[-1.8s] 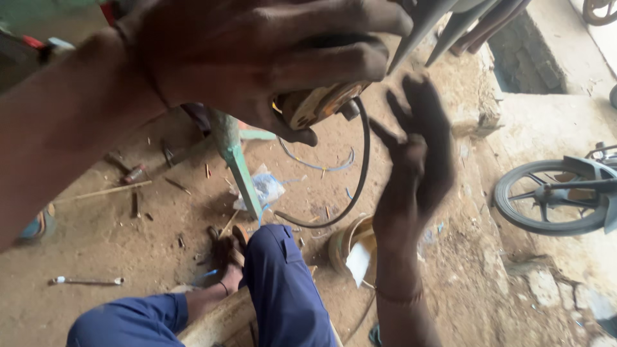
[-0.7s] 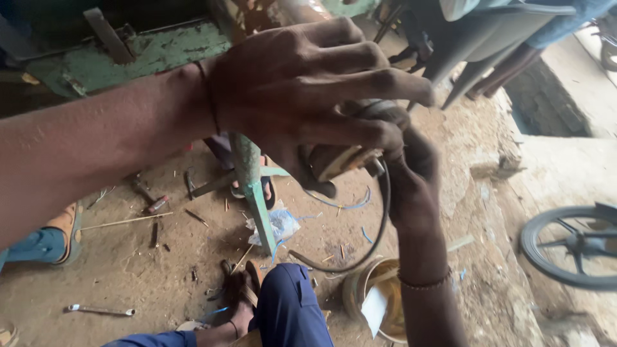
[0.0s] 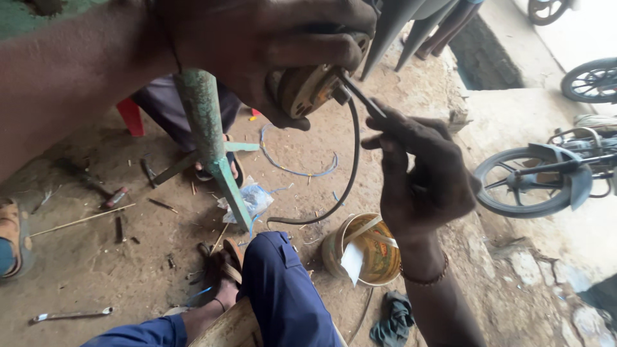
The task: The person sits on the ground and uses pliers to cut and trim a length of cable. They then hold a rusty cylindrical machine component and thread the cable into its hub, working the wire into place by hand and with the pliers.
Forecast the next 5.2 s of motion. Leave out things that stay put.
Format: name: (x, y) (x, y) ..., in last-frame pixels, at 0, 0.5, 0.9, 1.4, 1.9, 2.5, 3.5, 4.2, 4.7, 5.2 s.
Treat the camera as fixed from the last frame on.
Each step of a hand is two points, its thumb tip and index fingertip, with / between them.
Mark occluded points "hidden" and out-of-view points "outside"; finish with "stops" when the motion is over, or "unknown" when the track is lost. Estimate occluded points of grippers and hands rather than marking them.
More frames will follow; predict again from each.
L-shaped metal hex key: (364, 98) (355, 98) (356, 99) (365, 88) (376, 108) (378, 114) (370, 103) (363, 98) (358, 105) (364, 113)
left hand: (299, 112)/(346, 53) (318, 107)/(355, 50) (309, 100)/(344, 48) (314, 98)/(342, 54) (306, 111)/(336, 57) (337, 74)/(333, 67) (336, 73)/(330, 67) (326, 65)/(334, 63) (319, 72)/(322, 65) (304, 69)/(308, 62)
right hand: (393, 134)/(402, 121) (378, 117)/(376, 102) (368, 157)/(376, 105) (411, 133)/(388, 115) (418, 100)/(404, 114) (383, 132)/(429, 110) (428, 87)/(390, 135) (397, 119)/(353, 180) (398, 114)/(372, 134) (372, 145)/(405, 121)

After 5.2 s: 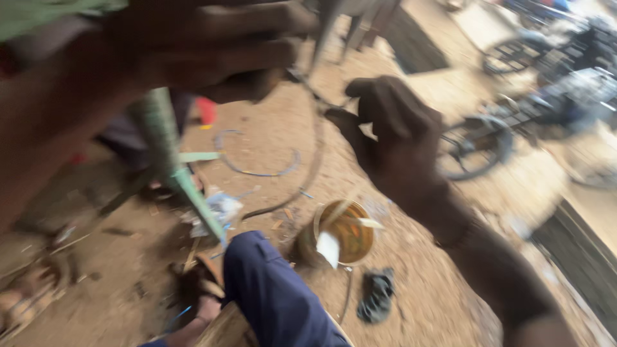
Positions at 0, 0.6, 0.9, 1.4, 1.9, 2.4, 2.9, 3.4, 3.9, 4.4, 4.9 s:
L-shaped metal hex key: (318, 95) (313, 93) (303, 95) (287, 98) (298, 106) (295, 110) (293, 89) (327, 105) (321, 107) (321, 102) (317, 110)
left hand: (257, 62)/(261, 54) (264, 68)/(286, 52) (258, 88)/(279, 72) (252, 91)/(274, 72) (255, 82)/(275, 73) (243, 79)/(267, 68) (240, 127)/(224, 19) (275, 88)/(292, 82) (280, 91)/(294, 85) (284, 94)/(297, 79) (280, 102)/(298, 82)
right hand: (330, 123)/(354, 98) (306, 154)/(332, 106) (342, 97)/(315, 140) (293, 125)/(288, 118) (292, 167)/(317, 126) (299, 134)/(318, 125) (338, 93)/(310, 163) (333, 117)/(320, 123) (352, 86)/(320, 135) (321, 114)/(309, 132) (300, 160)/(333, 123)

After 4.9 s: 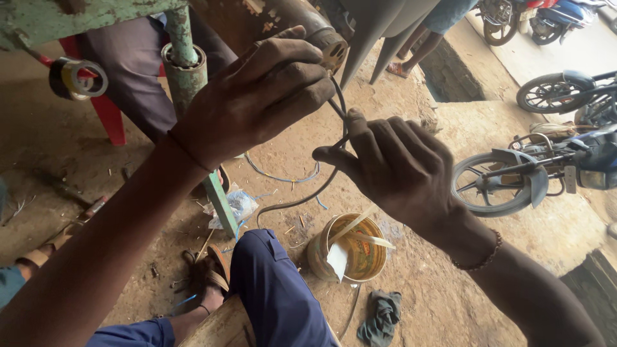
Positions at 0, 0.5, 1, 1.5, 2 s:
L-shaped metal hex key: (340, 114) (344, 105) (155, 238) (29, 326) (28, 344)
left hand: (308, 101)/(325, 84) (305, 94)/(318, 80) (257, 157)/(251, 141) (43, 320)/(52, 312) (38, 346)/(43, 336)
right hand: (318, 157)/(353, 127) (370, 112)/(362, 129) (308, 233)/(301, 231) (172, 271)/(176, 270) (148, 270)/(148, 258)

